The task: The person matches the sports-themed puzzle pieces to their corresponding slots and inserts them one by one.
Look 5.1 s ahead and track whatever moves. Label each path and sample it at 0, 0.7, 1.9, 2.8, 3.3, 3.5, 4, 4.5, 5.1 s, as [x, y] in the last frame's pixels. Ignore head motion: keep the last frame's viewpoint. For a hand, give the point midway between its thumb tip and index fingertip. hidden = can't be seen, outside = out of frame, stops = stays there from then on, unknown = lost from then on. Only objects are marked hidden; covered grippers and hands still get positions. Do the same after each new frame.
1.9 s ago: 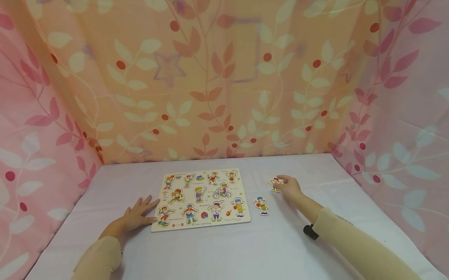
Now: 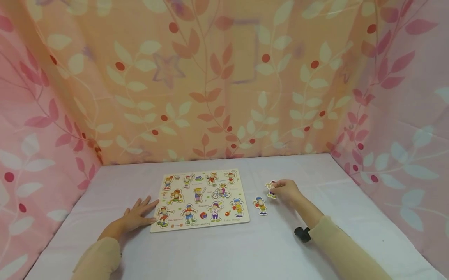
puzzle piece of child in white shirt and purple shorts: [271, 190] [261, 193] [238, 204] [226, 208] [219, 209] [218, 210] stops
right hand: [272, 191] [261, 196] [236, 203] [224, 211] [217, 211] [216, 212] [213, 214] [227, 205] [249, 201]

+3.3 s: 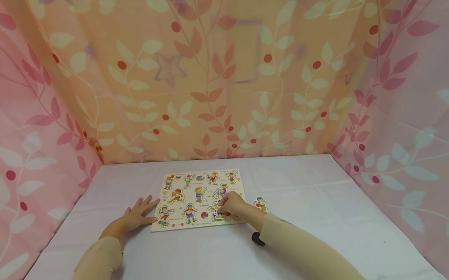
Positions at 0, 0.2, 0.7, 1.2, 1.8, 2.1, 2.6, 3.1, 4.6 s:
puzzle piece of child with blue cap and red paddle: [261, 205] [261, 205] [261, 205] [261, 205] [261, 205] [261, 205] [262, 206] [261, 206] [240, 207]
right hand: [218, 211] [217, 212] [214, 214] [228, 205] [250, 201] [257, 202] [261, 207] [260, 207] [239, 209]

